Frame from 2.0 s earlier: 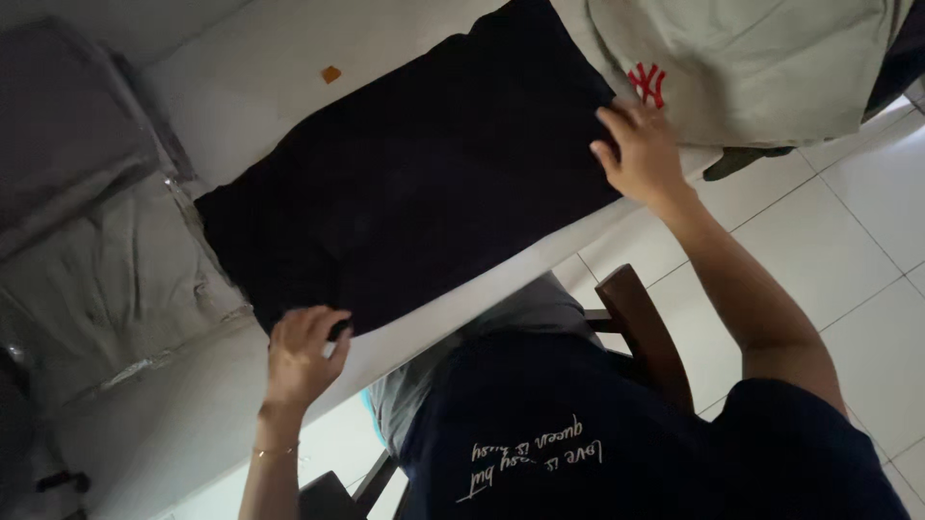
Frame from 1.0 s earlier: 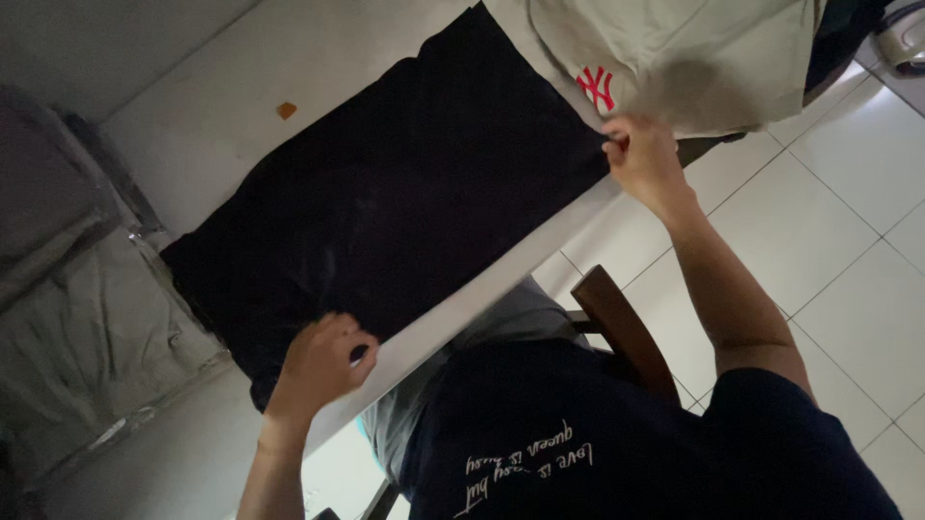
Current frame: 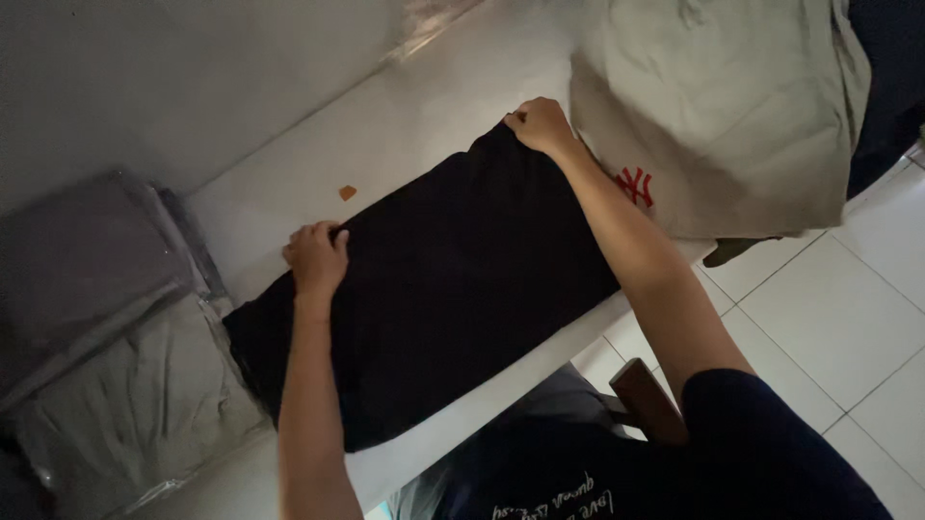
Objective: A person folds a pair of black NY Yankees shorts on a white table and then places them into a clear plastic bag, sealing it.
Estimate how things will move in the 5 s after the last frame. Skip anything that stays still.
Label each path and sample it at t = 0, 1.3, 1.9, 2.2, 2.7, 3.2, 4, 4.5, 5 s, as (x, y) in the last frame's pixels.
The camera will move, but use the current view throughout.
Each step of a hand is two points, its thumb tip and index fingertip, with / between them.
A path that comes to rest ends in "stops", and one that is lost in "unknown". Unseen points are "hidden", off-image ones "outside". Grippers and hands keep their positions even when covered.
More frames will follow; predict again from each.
black NY shorts: (431, 286) (426, 290) (404, 299) (396, 300) (382, 308) (408, 303) (394, 299) (381, 307) (380, 305)
left hand: (343, 233)/(337, 229) (271, 276)/(263, 272) (526, 134)/(542, 117) (519, 132)/(533, 112) (494, 117)/(509, 117) (459, 132)/(475, 116) (399, 195)/(416, 190) (454, 205)/(454, 174) (547, 350)/(542, 307)
right hand: (504, 116)/(512, 124) (517, 148)/(526, 116) (621, 257)/(649, 232) (623, 257)/(644, 254) (551, 284)/(532, 274) (489, 312)/(487, 311) (495, 320)/(494, 316) (456, 230)/(463, 199) (428, 203)/(426, 172)

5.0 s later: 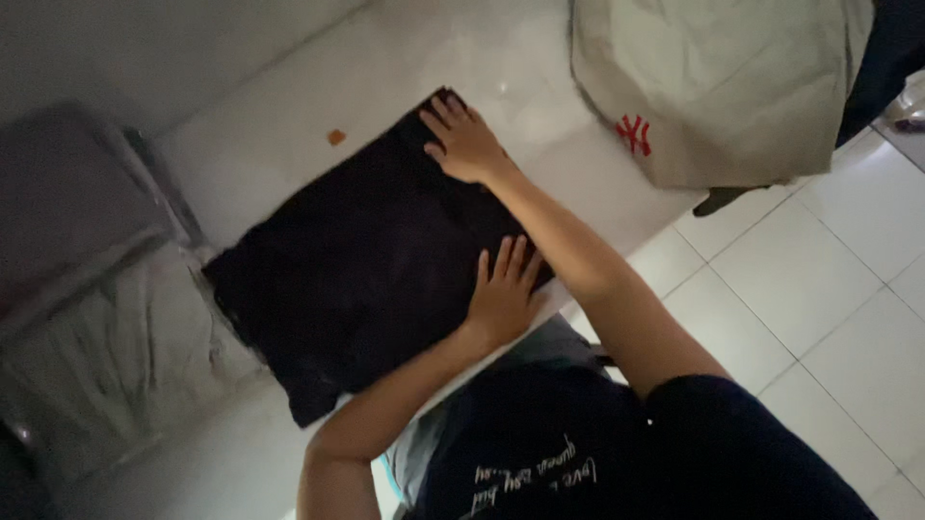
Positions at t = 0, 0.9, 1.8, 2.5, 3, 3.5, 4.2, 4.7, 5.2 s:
black NY shorts: (376, 253) (393, 257) (325, 281) (323, 301) (364, 280) (363, 272) (360, 278) (367, 281) (365, 284)
left hand: (546, 296)/(540, 254) (457, 117)/(444, 96) (216, 177)/(233, 152) (254, 287)/(193, 276) (302, 310)/(270, 312) (293, 343)/(267, 341) (410, 404)/(420, 376) (370, 289)/(338, 256) (326, 175)/(322, 175)
right hand: (425, 147)/(421, 114) (511, 225)/(538, 198) (363, 380)/(346, 363) (360, 252)/(383, 226) (418, 175)/(417, 166) (421, 172)/(430, 164) (445, 189)/(441, 191) (429, 181)/(440, 177) (441, 197)/(443, 189)

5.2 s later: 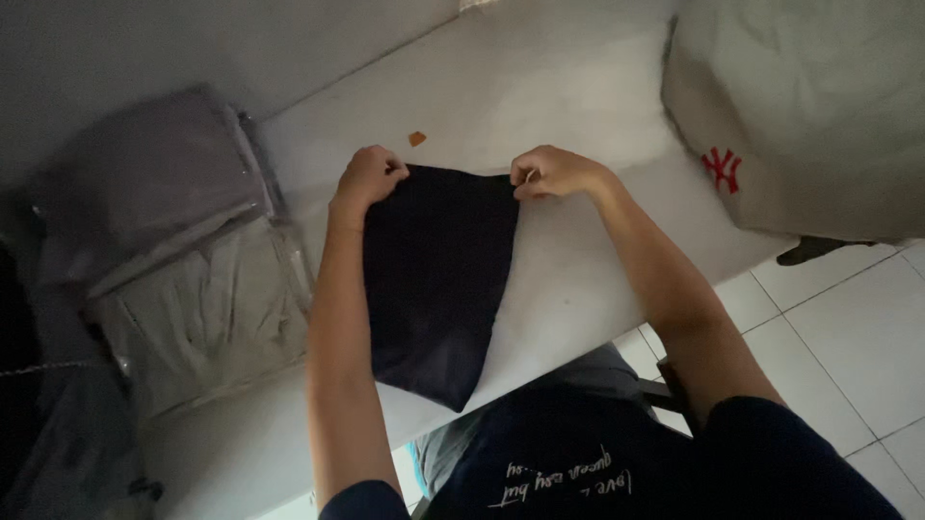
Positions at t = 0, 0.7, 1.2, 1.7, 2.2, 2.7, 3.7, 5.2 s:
black NY shorts: (429, 277) (438, 277) (427, 274) (424, 275) (429, 275) (437, 281) (447, 273) (454, 257)
left hand: (408, 170)/(405, 169) (402, 162)/(396, 166) (534, 242)/(509, 229) (499, 238)/(501, 227) (485, 220)/(485, 196) (458, 192)/(469, 185) (489, 165)/(481, 164) (414, 325)/(396, 336)
right hand: (515, 205)/(517, 197) (515, 180)/(516, 180) (514, 179)/(517, 174) (518, 190)/(519, 185) (498, 201)/(499, 192) (498, 232)/(503, 208) (494, 184)/(502, 190) (524, 221)/(552, 207)

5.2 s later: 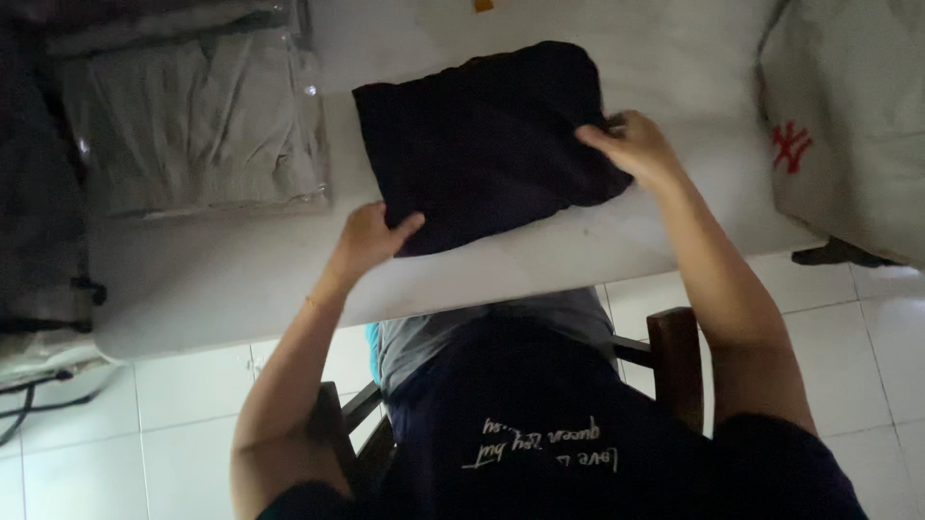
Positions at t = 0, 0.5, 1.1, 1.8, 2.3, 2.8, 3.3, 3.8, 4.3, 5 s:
black NY shorts: (488, 147) (481, 163) (479, 160) (472, 159) (473, 166) (477, 165) (473, 165) (481, 161) (476, 157) (473, 159)
left hand: (425, 205)/(397, 215) (374, 226)/(358, 228) (384, 250)/(373, 240) (369, 235)/(368, 236) (350, 250)/(351, 250) (380, 200)/(373, 221) (372, 103)/(347, 95) (459, 129)/(426, 92) (559, 181)/(536, 123) (463, 115)/(424, 81)
right hand: (578, 131)/(606, 129) (612, 174)/(638, 167) (597, 212)/(607, 207) (567, 194)/(572, 168) (615, 216)/(614, 192) (582, 109)/(612, 134) (570, 66)/(574, 71) (570, 90)/(590, 73) (590, 149)/(591, 119) (533, 102)/(553, 54)

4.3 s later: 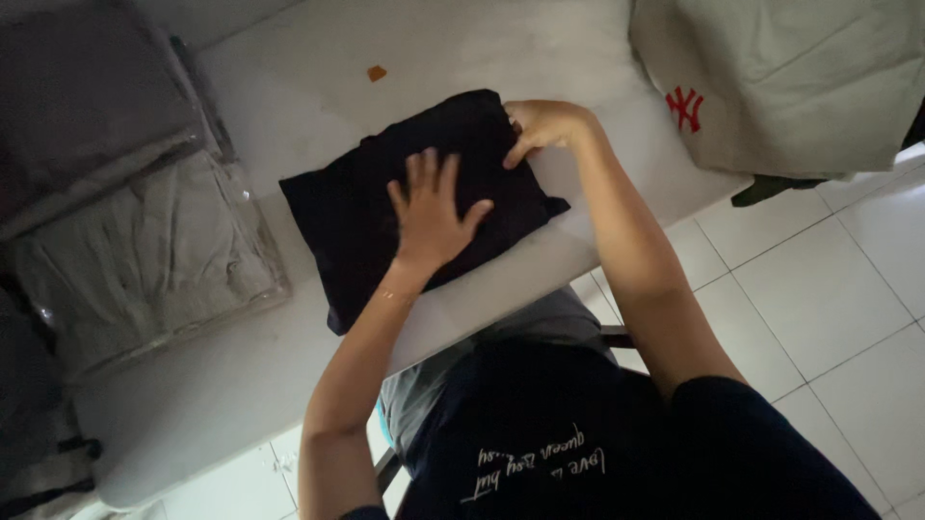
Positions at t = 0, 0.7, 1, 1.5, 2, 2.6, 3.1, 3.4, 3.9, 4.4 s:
black NY shorts: (413, 205) (414, 208) (422, 207) (423, 220) (356, 126) (401, 172) (415, 174) (418, 179) (414, 161) (413, 168)
left hand: (485, 205)/(449, 161) (382, 175)/(339, 157) (346, 181)/(318, 160) (335, 191)/(297, 185) (243, 145)/(219, 116) (361, 279)/(357, 248) (386, 151)/(372, 123) (410, 150)/(385, 117) (512, 157)/(488, 149) (517, 40)/(511, 24)
right hand: (506, 167)/(498, 141) (438, 145)/(441, 99) (470, 129)/(481, 94) (449, 150)/(440, 112) (444, 72)/(439, 46) (488, 192)/(475, 166) (472, 98)/(467, 78) (509, 99)/(510, 100) (540, 36)/(555, 14) (546, 28)/(543, 13)

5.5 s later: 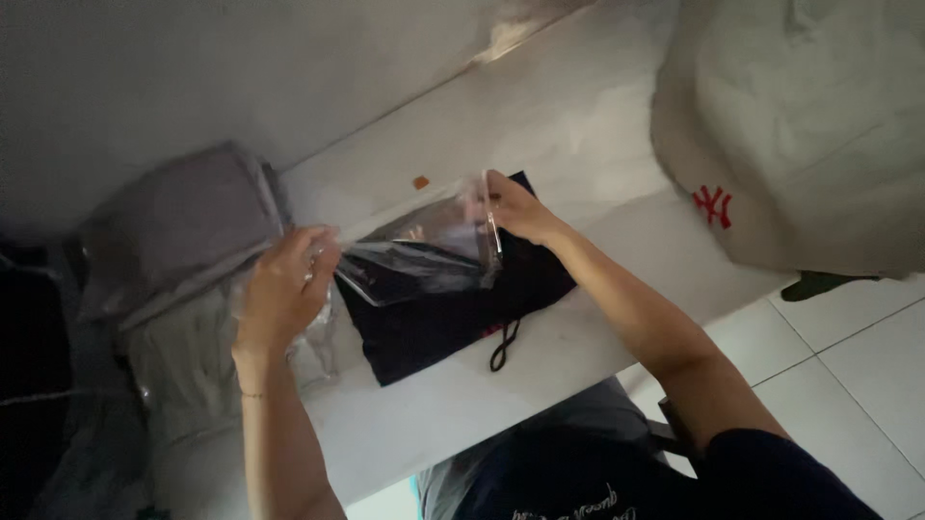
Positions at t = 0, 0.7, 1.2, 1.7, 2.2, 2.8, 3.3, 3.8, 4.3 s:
clear plastic bag: (397, 260) (406, 344) (432, 332) (388, 309) (391, 313) (395, 309) (391, 300) (354, 289) (375, 310)
left hand: (338, 245)/(332, 231) (366, 366)/(344, 322) (389, 305)/(366, 278) (431, 245)/(407, 239) (439, 254)/(435, 254) (447, 264)/(427, 251) (269, 304)/(273, 313) (201, 434)/(219, 413) (273, 387)/(284, 381)
right hand: (470, 205)/(467, 196) (501, 309)/(495, 298) (481, 265)/(489, 263) (458, 238)/(457, 243) (460, 243)/(458, 245) (453, 249)/(463, 219) (440, 210)/(449, 205) (478, 244)/(480, 251) (468, 257)/(455, 267)

